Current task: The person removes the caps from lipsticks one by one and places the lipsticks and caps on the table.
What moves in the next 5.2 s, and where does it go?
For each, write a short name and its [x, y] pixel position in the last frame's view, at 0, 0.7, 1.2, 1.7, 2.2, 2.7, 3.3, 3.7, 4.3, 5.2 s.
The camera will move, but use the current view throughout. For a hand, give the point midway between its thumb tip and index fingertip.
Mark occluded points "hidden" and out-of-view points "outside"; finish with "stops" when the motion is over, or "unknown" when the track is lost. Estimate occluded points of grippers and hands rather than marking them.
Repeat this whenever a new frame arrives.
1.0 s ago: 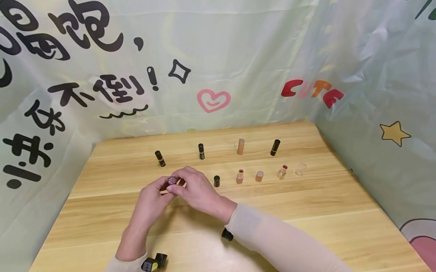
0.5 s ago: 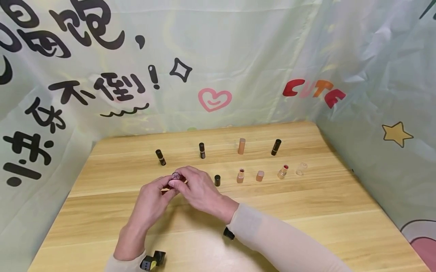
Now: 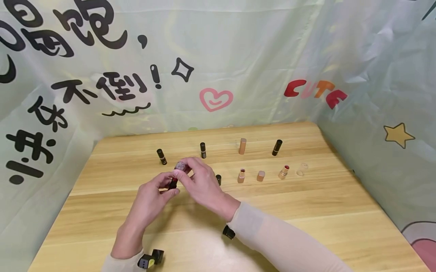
red lipstick with black base: [173, 184] [143, 181] [146, 184] [148, 185] [149, 186] stops
silvery translucent lipstick cap: [180, 166] [167, 181] [167, 187] [170, 187] stops
left hand: [179, 183] [151, 181] [154, 186] [156, 188] [157, 189] [157, 188] [151, 189] [143, 181] [147, 163] [163, 154]
right hand: [178, 171] [168, 182] [170, 188] [175, 189] [174, 188] [175, 186] [178, 186] [184, 178] [203, 158] [195, 147]

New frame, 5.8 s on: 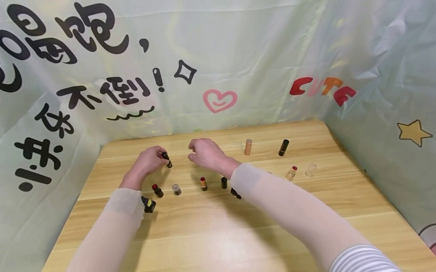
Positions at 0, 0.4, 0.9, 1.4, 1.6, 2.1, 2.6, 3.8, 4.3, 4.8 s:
pink lipstick with black base: [169, 164] [170, 162] [180, 158] [180, 156] [179, 157] [176, 157] [178, 156] [162, 150] [160, 155] [164, 159]
black lipstick cap: [166, 156] [166, 153] [177, 146] [178, 142] [178, 140] [180, 140] [179, 138] [186, 134] [184, 146] [183, 153]
left hand: [170, 158] [171, 155] [180, 144] [187, 153] [187, 152] [185, 154] [187, 147] [168, 149] [166, 155] [169, 160]
right hand: [191, 152] [188, 150] [176, 145] [177, 146] [177, 145] [177, 144] [178, 142] [186, 138] [186, 148] [186, 154]

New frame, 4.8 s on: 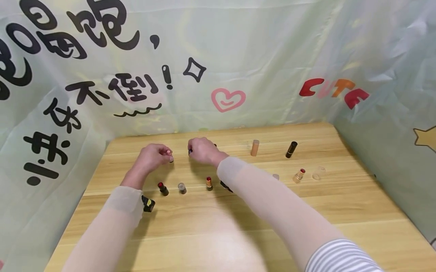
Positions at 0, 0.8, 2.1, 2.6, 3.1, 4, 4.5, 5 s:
black lipstick cap: [190, 152] [191, 160] [192, 161] [192, 161] hidden hidden hidden hidden
left hand: [175, 158] [173, 163] [167, 156] [201, 150] [207, 153] [222, 146] [224, 147] [224, 150]
right hand: [193, 153] [195, 160] [202, 141] [217, 139] [215, 149] [217, 142] stops

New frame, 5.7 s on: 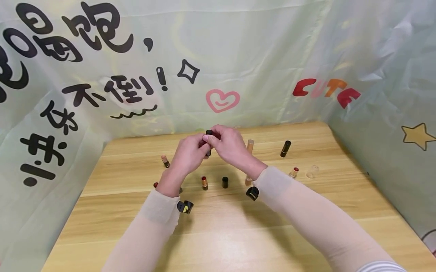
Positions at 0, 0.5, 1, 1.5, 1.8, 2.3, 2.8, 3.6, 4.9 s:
black lipstick cap: [209, 134] [221, 121] [219, 140] [220, 153] [222, 157] stops
left hand: [216, 144] [211, 140] [210, 150] [212, 158] [212, 158] [211, 158] [211, 158] [207, 146] [227, 145]
right hand: [209, 137] [217, 125] [221, 141] [224, 153] [227, 157] [227, 157] [227, 157] [236, 142] [250, 142]

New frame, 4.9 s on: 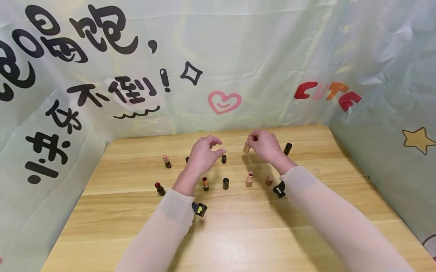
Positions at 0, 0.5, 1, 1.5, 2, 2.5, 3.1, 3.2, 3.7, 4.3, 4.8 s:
rose-gold lipstick: [247, 149] [232, 150] [229, 153] [229, 151] [229, 151] [229, 152] [223, 146] [225, 145] [240, 149] [245, 156] [246, 155]
rose-gold lipstick cap: [249, 142] [236, 144] [231, 145] [232, 141] [231, 141] [233, 137] [248, 131] [253, 132] [260, 143] [261, 155] [262, 155]
left hand: [228, 147] [240, 149] [238, 153] [240, 152] [238, 152] [237, 156] [232, 149] [234, 148] [247, 154] [249, 159] [249, 159]
right hand: [251, 144] [239, 147] [230, 148] [231, 147] [229, 145] [232, 142] [248, 134] [253, 135] [262, 144] [265, 155] [267, 157]

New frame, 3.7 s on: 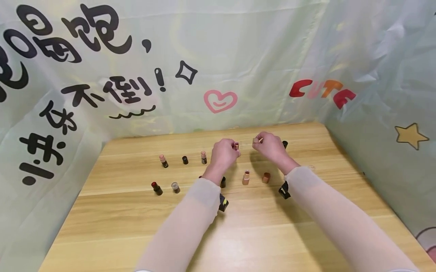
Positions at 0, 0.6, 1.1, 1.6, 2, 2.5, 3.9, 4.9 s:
rose-gold lipstick: [236, 147] [242, 154] [243, 153] [244, 152] [244, 153] [244, 154] [244, 154] hidden
rose-gold lipstick cap: [255, 141] [257, 153] [258, 153] [258, 153] [258, 153] [258, 153] [258, 153] hidden
black lipstick with gold band: [281, 151] [281, 151] [281, 151] [281, 151] [281, 151] [281, 151] [273, 146] [248, 154]
black lipstick cap: [285, 144] [285, 144] [285, 144] [285, 144] [285, 144] hidden [278, 137] [250, 143]
left hand: [243, 152] [245, 157] [246, 157] [247, 156] [246, 154] [246, 148] [253, 152] [256, 154]
right hand: [258, 143] [261, 153] [263, 155] [263, 155] [265, 149] [283, 134] [278, 138] [249, 148]

